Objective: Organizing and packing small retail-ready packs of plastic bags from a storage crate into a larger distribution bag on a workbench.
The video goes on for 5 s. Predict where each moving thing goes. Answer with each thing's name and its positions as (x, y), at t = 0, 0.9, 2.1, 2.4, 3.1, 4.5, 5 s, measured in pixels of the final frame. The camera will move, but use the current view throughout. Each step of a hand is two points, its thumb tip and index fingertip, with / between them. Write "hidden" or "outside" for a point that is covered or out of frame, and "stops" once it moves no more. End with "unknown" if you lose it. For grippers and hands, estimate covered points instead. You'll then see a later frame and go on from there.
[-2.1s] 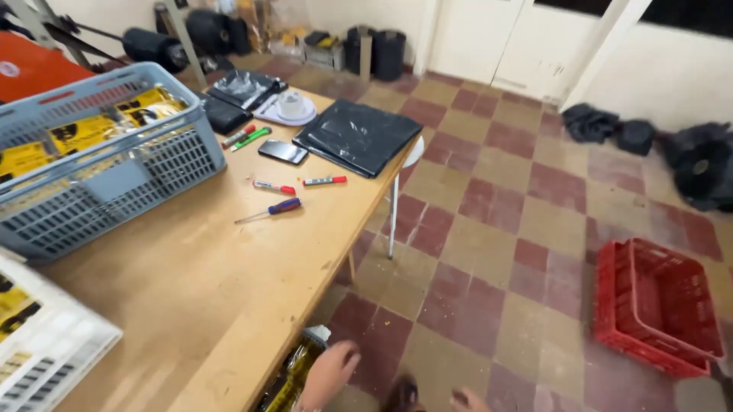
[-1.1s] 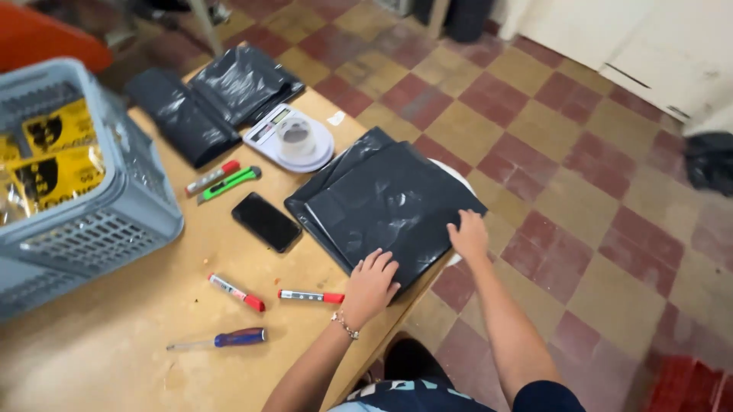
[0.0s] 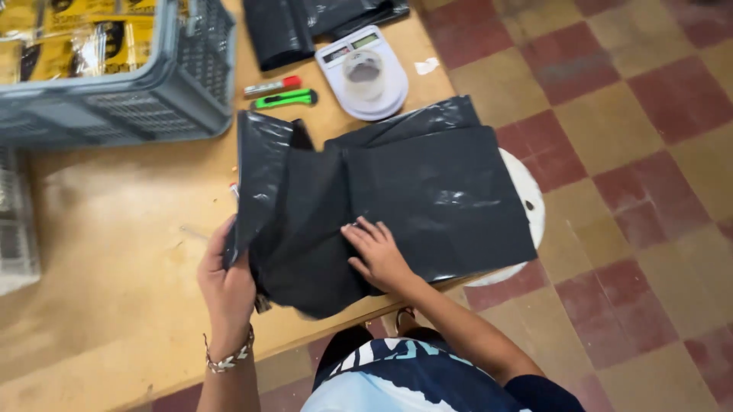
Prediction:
black plastic bag: (366, 212) outside outside (15, 396) outside outside outside
left hand: (249, 243)/(245, 214) outside (110, 333)/(122, 321) (25, 355)/(26, 365) outside outside outside
right hand: (352, 259)/(344, 230) (276, 274)/(273, 272) (198, 283)/(210, 275) (277, 206)/(278, 209) outside/(43, 374) (108, 392)/(105, 360) (168, 276)/(168, 248)

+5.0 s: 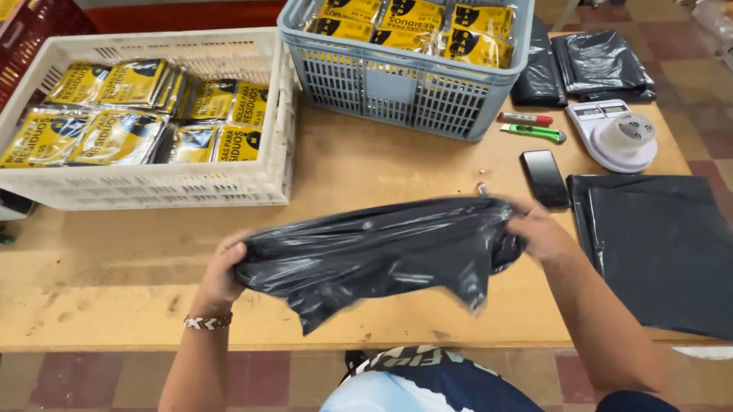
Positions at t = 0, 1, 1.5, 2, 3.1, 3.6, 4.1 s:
black plastic bag: (378, 254) (374, 272) (368, 266) (367, 258) (352, 255) (367, 213) (377, 190)
blue-handled screwdriver: (465, 228) (465, 228) (465, 228) (465, 228) (465, 207) (471, 176) (478, 171)
red-capped marker: (482, 190) (482, 190) (482, 190) (482, 190) (493, 187) (490, 158) (487, 156)
left hand: (245, 242)/(261, 234) (359, 303)/(344, 288) (381, 290)/(371, 276) (380, 292)/(377, 278) (397, 304)/(378, 269) (409, 259)/(397, 222) (382, 239)/(368, 222)
right hand: (497, 232)/(487, 210) (413, 281)/(413, 255) (411, 261)/(405, 248) (415, 268)/(409, 265) (471, 227)/(484, 219) (472, 201)/(487, 182) (454, 274)/(452, 274)

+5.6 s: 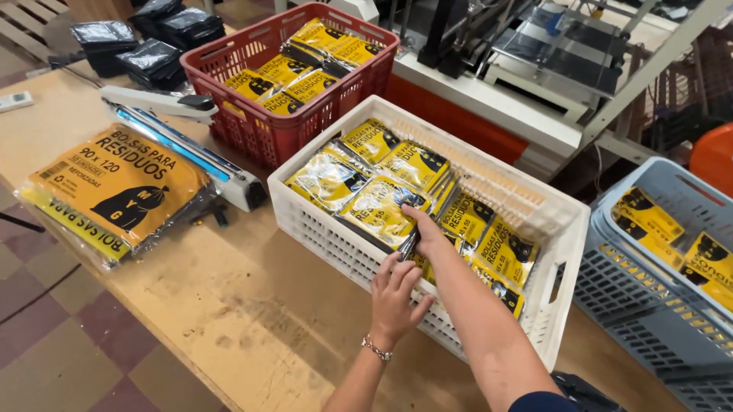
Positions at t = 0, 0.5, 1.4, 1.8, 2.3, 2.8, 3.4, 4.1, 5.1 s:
stack of yellow bag packs: (384, 214) (386, 210) (390, 224) (402, 216) (444, 267) outside outside outside outside
left hand: (434, 295)/(420, 275) (423, 285)/(412, 274) (385, 336)/(387, 336) (370, 337)/(372, 336) (416, 338)/(417, 295) outside outside outside outside
right hand: (398, 208)/(397, 212) (405, 209)/(405, 213) (415, 201)/(411, 210) (432, 188)/(444, 202) (501, 231)/(503, 222) outside outside outside outside

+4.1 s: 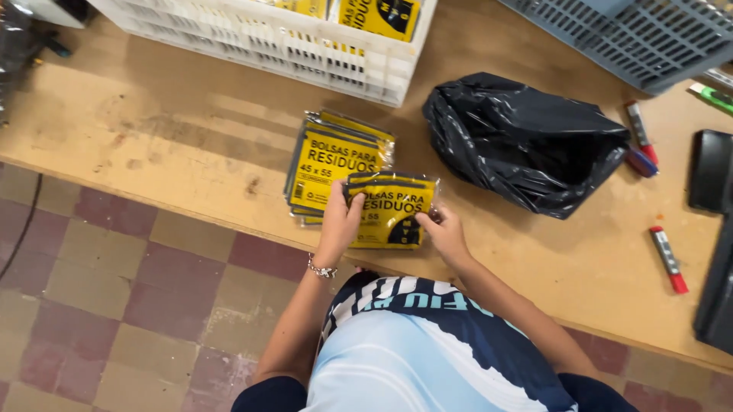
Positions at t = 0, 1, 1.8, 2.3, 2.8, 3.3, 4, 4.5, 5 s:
yellow bag pack: (391, 211) (451, 236) (446, 235) hidden hidden hidden hidden hidden hidden
yellow bag pack: (336, 169) (336, 169) (350, 182) (444, 232) (443, 230) (443, 230) (443, 230) (443, 230) hidden
yellow bag pack: hidden hidden hidden (335, 165) (340, 165) (350, 162) (428, 204) (466, 247) (450, 237)
left hand: (361, 195)/(358, 186) (410, 224)/(400, 204) (333, 178)/(326, 174) (421, 226)/(411, 211) (328, 166)/(301, 153) (320, 153)/(308, 144) (400, 212)/(398, 184) (451, 257)/(447, 222) (405, 208)/(393, 192)
right hand: (409, 214)/(415, 209) (480, 237)/(495, 231) (379, 205)/(397, 181) (470, 242)/(476, 243) (441, 229)/(449, 218) (376, 195)/(386, 170) (463, 211)/(464, 206) (493, 243)/(488, 240) (486, 243)/(502, 240)

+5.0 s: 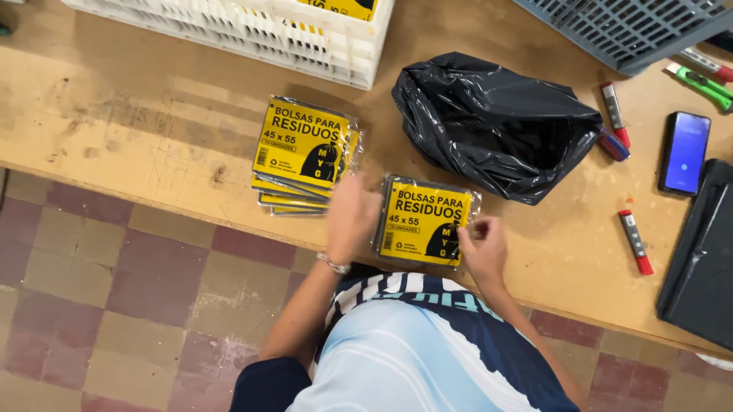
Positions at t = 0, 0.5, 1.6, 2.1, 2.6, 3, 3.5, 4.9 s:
yellow bag pack: (426, 222) (427, 218) (427, 218) (427, 218) (427, 218) (427, 218) hidden (442, 228)
yellow bag pack: (302, 143) (315, 153) hidden hidden (460, 210) (491, 245) (447, 225) (516, 241)
left hand: (376, 195)/(364, 179) (283, 144)/(273, 134) unknown
right hand: (461, 229)/(477, 225) (339, 196)/(348, 161) (684, 193)/(691, 168) (726, 178)/outside (595, 228)/(584, 187) (512, 245)/(499, 238) (473, 224)/(471, 216) (547, 238)/(562, 232)

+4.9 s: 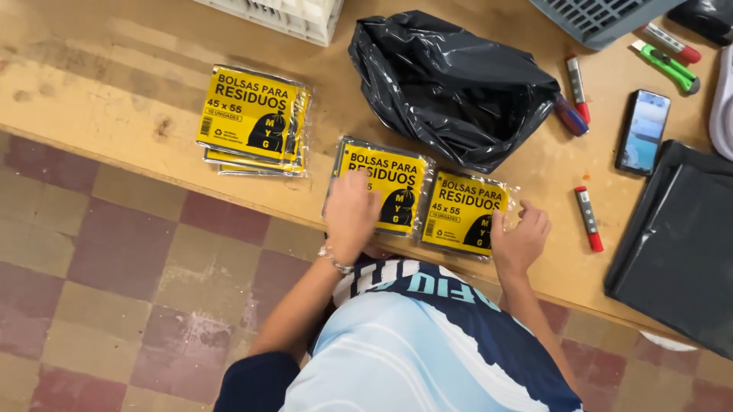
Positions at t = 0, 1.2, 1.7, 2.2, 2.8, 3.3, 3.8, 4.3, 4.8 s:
yellow bag pack: hidden hidden hidden hidden hidden (369, 184) (379, 190) (473, 210) (472, 214)
yellow bag pack: hidden (370, 182) (370, 182) (380, 186) (438, 200) (465, 208) (475, 212) hidden hidden
yellow bag pack: (380, 188) (461, 208) (479, 211) (504, 221) (504, 221) hidden hidden hidden hidden
left hand: (380, 192)/(372, 181) (419, 197)/(414, 190) (390, 179)/(372, 171) (354, 176)/(339, 176) (401, 195)/(397, 188) (419, 184)/(402, 175) (354, 183)/(342, 174) (451, 202)/(437, 186) (371, 143)/(341, 126)
right hand: (499, 212)/(513, 206) (479, 203)/(486, 213) (492, 207)/(516, 208) (384, 238)/(381, 210) (459, 196)/(463, 188) (494, 211)/(507, 209) (443, 213)/(454, 195) (510, 205)/(507, 215) (518, 209)/(533, 208)

